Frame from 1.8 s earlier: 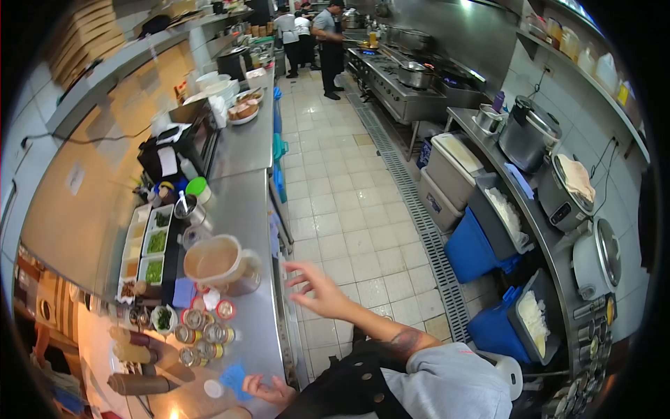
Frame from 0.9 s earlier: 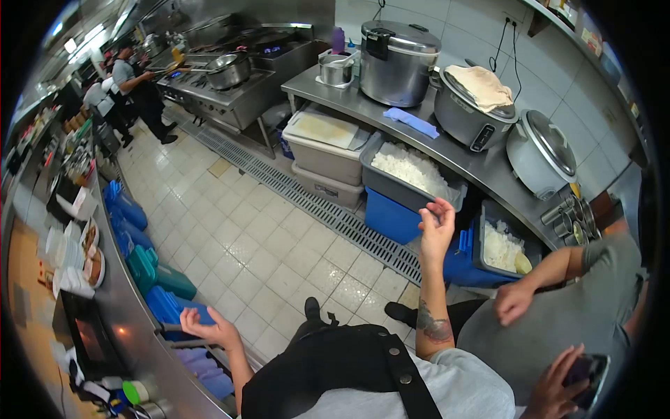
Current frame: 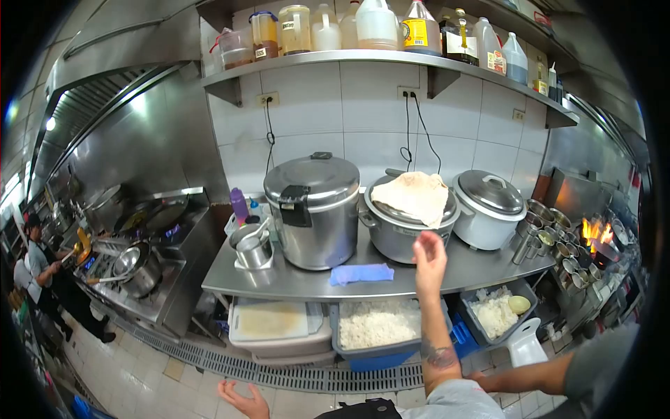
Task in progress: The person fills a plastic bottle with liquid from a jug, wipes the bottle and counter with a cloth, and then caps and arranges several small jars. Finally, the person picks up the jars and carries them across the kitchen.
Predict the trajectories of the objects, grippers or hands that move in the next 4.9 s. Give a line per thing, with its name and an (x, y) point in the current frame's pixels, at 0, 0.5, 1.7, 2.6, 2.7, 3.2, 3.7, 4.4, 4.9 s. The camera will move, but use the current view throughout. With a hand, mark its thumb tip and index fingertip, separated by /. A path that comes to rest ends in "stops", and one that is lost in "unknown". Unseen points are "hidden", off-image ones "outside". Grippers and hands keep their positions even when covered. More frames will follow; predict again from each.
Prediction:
large translucent white jug: (377, 25) (377, 25) (377, 23) (492, 123) (508, 136) (544, 278) (554, 410) hidden hidden
red jug cap: hidden hidden outside (489, 59) (543, 79) (593, 225) (604, 352) hidden hidden
left hand: (249, 387)/(233, 384) (316, 297)/(311, 288) (320, 272)/(316, 270) (320, 278)/(317, 276) (319, 278)/(317, 276) (355, 280)/(355, 273) (517, 327)/(522, 323) unknown
right hand: (416, 243)/(421, 234) (377, 67)/(390, 56) (369, 4)/outside (490, 68)/(493, 74) (539, 98)/(540, 98) (585, 239)/(591, 237) (600, 367)/(604, 365) unknown

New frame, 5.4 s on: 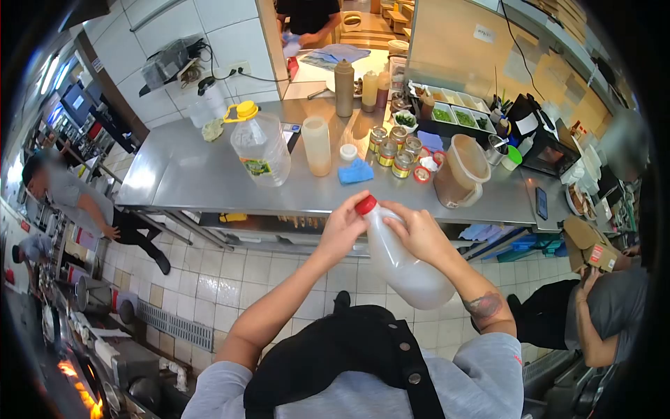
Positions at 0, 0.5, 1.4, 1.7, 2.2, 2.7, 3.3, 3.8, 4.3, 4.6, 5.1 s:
large translucent white jug: (408, 260) (381, 213) (350, 187) (350, 184) (360, 177) (367, 168) (407, 178) (418, 175) stops
red jug cap: (365, 205) hidden hidden (321, 167) (305, 178) stops
wide-mouth translucent squeeze bottle: (317, 146) (317, 146) (317, 146) (317, 146) (317, 146) (332, 151) (354, 168) (361, 174) (364, 181) stops
left hand: (369, 215)/(367, 194) (357, 161)/(345, 174) (340, 149)/(334, 157) (326, 159)/(324, 172) (306, 178)/(304, 170) (331, 162)/(322, 135) (343, 177)/(349, 146) (351, 185)/(356, 153) (358, 192)/(357, 160) stops
right hand: (386, 218)/(382, 203) (361, 178)/(361, 166) (338, 163)/(342, 152) (343, 160)/(347, 148) (354, 151)/(358, 140) (354, 140)/(359, 133) (368, 158)/(373, 153) (375, 162)/(380, 157) stops

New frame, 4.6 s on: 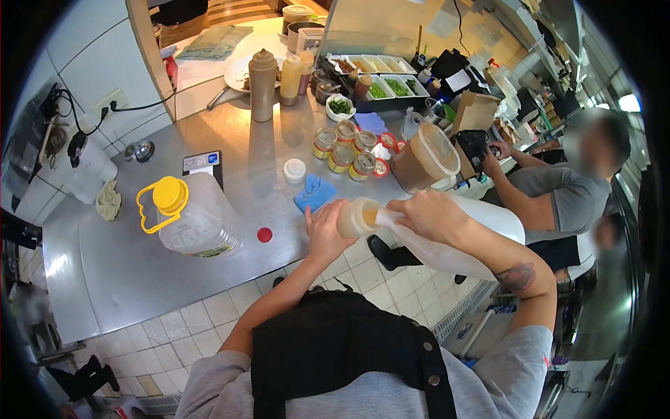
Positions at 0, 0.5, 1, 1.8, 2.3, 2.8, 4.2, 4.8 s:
large translucent white jug: (457, 235) (455, 233) (455, 231) (454, 231) (454, 231) (454, 232) (414, 221) (388, 194)
wide-mouth translucent squeeze bottle: (354, 218) (351, 217) (352, 216) (352, 216) (352, 216) (352, 216) (320, 212) (280, 193)
left hand: (356, 236)/(345, 202) (356, 235)/(341, 201) (356, 235)/(342, 200) (355, 235)/(343, 201) (356, 235)/(342, 200) (356, 235)/(342, 200) (334, 230)/(307, 200) (298, 208)/(270, 186)
right hand: (400, 222)/(392, 209) (396, 220)/(389, 206) (396, 218)/(396, 207) (396, 218)/(395, 207) (396, 219)/(394, 208) (396, 219)/(389, 206) (427, 184)/(426, 169) (415, 170)/(422, 157)

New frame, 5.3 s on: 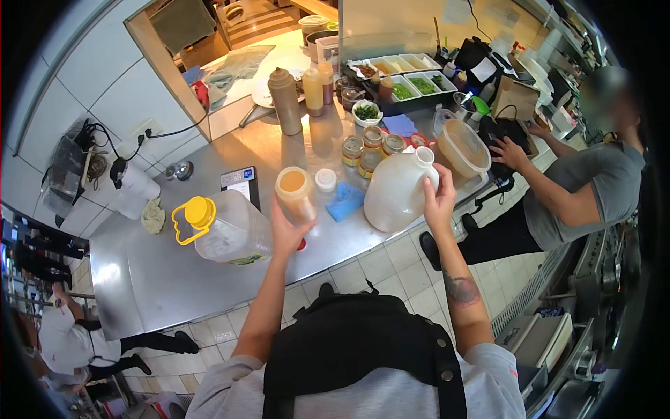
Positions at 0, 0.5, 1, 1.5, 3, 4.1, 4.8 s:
red jug cap: (301, 244) (304, 242) (318, 237) stops
white squeeze bottle lid: (326, 180) (326, 180) (326, 180) (315, 160) (280, 182) hidden hidden
left hand: (312, 220)/(281, 193) (312, 246)/(295, 228) (323, 241)/(316, 227) (318, 224)/(272, 204) (322, 196)/(268, 176) (320, 195)/(273, 174) (314, 189)/(277, 171)
right hand: (424, 178)/(431, 166) (396, 212)/(405, 198) (337, 219)/(335, 200) (310, 171)/(312, 148) (295, 196)/(284, 160) (277, 190)/(292, 170) (275, 186)/(288, 164)

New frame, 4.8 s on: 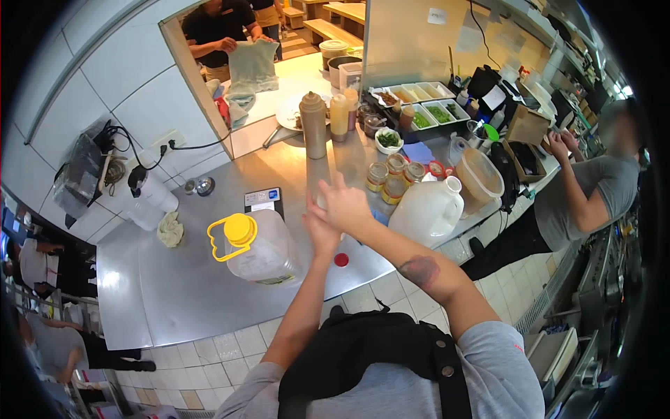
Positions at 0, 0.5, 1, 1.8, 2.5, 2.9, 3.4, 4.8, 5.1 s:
large translucent white jug: (427, 213) (427, 213) (427, 213) (427, 213) (427, 213) (427, 213) (427, 213) (455, 237) (496, 266)
wide-mouth translucent squeeze bottle: (323, 206) (325, 202) (286, 136) stops
white squeeze bottle lid: hidden (323, 188) (282, 118) stops
small yellowish squeeze bottle: (339, 116) (339, 116) (339, 116) (346, 134) (340, 253) (345, 270) (336, 276) (366, 259) (395, 257)
left hand: (346, 213)/(310, 193) (336, 284)/(326, 263) (325, 294)/(320, 281) (339, 257)/(330, 235) (358, 270)/(352, 241) (367, 287)/(360, 254) (360, 298)/(351, 264) (381, 279)/(372, 248) (404, 276)/(399, 243)
right hand: (314, 208)/(326, 187) (312, 228)/(331, 196) (284, 158)/(298, 137) (344, 125)/(353, 117) (350, 248)/(356, 233) (373, 274)/(367, 257) (365, 278)/(361, 261) (457, 207)/(462, 201) (460, 257)/(468, 245)

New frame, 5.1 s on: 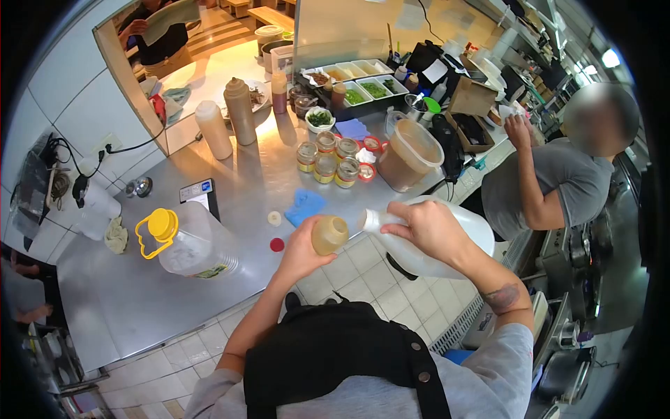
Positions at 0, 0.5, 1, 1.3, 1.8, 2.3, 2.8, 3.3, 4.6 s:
large translucent white jug: (434, 237) (463, 231) (465, 222) (466, 219) (470, 215) (472, 211) (472, 208) (472, 206) (474, 195)
small yellowish squeeze bottle: (328, 236) (360, 236) (361, 235) (361, 234) (361, 232) stops
left hand: (335, 255)/(325, 220) (359, 258)/(360, 219) (359, 256)/(360, 216) (359, 255)/(359, 215) (361, 255)/(359, 214) stops
right hand: (387, 230)/(395, 216) (406, 237)/(413, 221) (403, 233)/(410, 217) (402, 231)/(409, 215) (402, 228)/(411, 212) (401, 226)/(410, 211) (400, 224)/(407, 210) (398, 224)/(404, 210) (398, 219)/(401, 210)

